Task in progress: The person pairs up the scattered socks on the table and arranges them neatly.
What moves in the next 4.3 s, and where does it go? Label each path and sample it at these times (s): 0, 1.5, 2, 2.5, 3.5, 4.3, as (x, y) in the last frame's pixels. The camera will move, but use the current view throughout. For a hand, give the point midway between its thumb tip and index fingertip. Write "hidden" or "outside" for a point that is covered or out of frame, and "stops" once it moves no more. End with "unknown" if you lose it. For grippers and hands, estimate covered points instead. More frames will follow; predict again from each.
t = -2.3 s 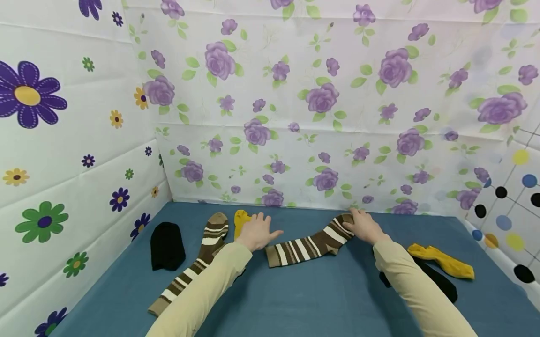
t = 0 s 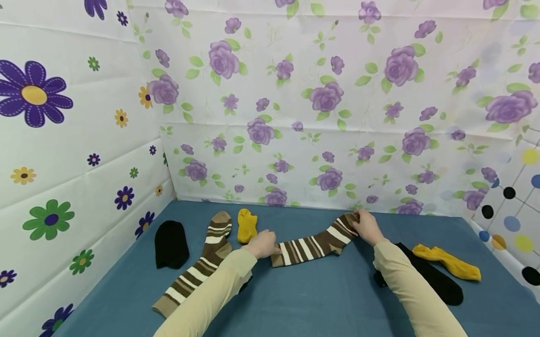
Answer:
brown and white striped sock: (320, 244) (320, 244) (321, 244) (319, 245) (318, 254) (319, 256)
left hand: (275, 248) (272, 229) (271, 228) (269, 225) (264, 227) (265, 228)
right hand: (348, 216) (357, 221) (361, 225) (362, 224) (364, 235) (365, 239)

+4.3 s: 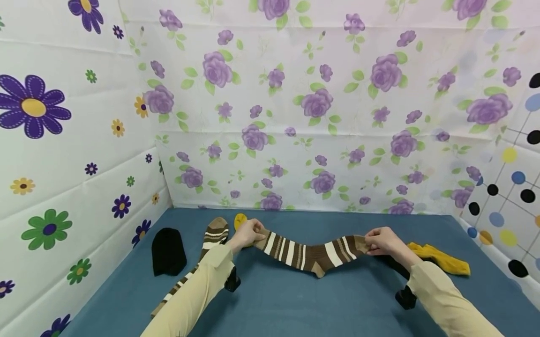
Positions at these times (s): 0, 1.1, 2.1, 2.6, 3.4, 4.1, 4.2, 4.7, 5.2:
left hand: (261, 231) (260, 244) (260, 250) (260, 252) (248, 244) (231, 242) (230, 242) (220, 245) (202, 255)
right hand: (359, 239) (360, 252) (360, 256) (359, 256) (354, 249) (339, 234) (336, 233) (313, 224) (291, 224)

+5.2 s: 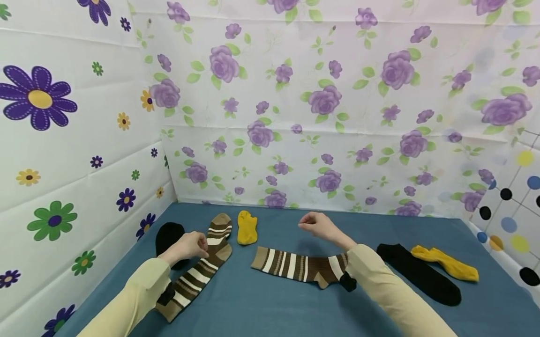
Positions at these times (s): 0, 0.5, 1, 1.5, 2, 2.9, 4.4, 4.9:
left hand: (206, 251) (194, 256) (193, 258) (188, 271) (185, 274) (183, 270) (163, 265) (161, 265)
right hand: (295, 223) (275, 230) (249, 240) (233, 250) (223, 252) (225, 272) (227, 262) (236, 232)

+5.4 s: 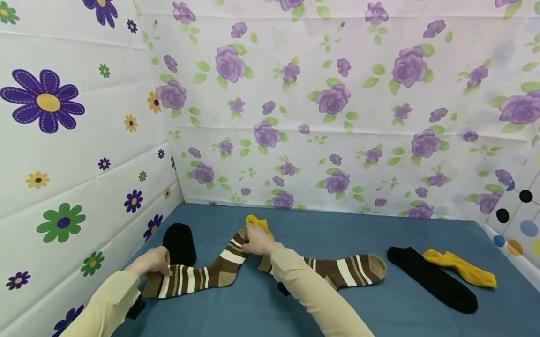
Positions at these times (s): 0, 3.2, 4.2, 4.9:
brown and white striped sock: (217, 273) (235, 235) (258, 228) (272, 229)
left hand: (169, 267) (178, 234) (206, 216) (219, 214)
right hand: (241, 232) (283, 203) (309, 205) (324, 208)

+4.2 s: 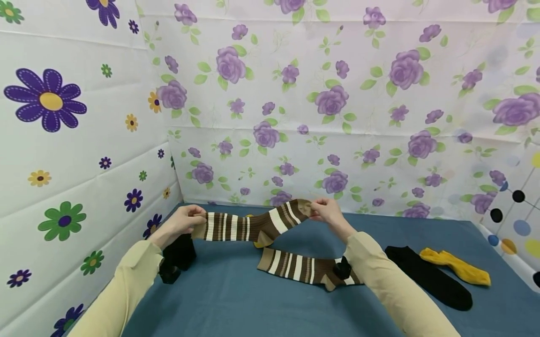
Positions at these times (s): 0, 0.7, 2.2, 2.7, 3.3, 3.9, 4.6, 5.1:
brown and white striped sock: (257, 227) (272, 228) (307, 236) (317, 240) (323, 251) (325, 259) (326, 263) (325, 266)
left hand: (206, 216) (219, 213) (251, 217) (260, 222) (267, 229) (270, 235) (271, 241) (270, 244)
right hand: (308, 205) (322, 207) (359, 216) (368, 222) (375, 233) (377, 239) (378, 252) (378, 256)

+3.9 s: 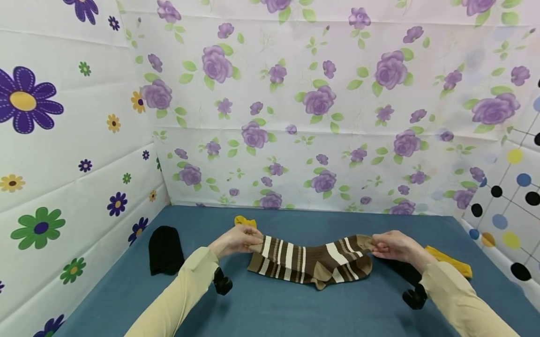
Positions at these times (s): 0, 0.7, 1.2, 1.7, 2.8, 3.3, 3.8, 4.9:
left hand: (259, 236) (261, 241) (260, 245) (259, 248) (259, 249) (268, 250) (273, 260) (273, 264)
right hand: (365, 237) (367, 250) (366, 253) (365, 253) (356, 256) (356, 240) (344, 253) (339, 266)

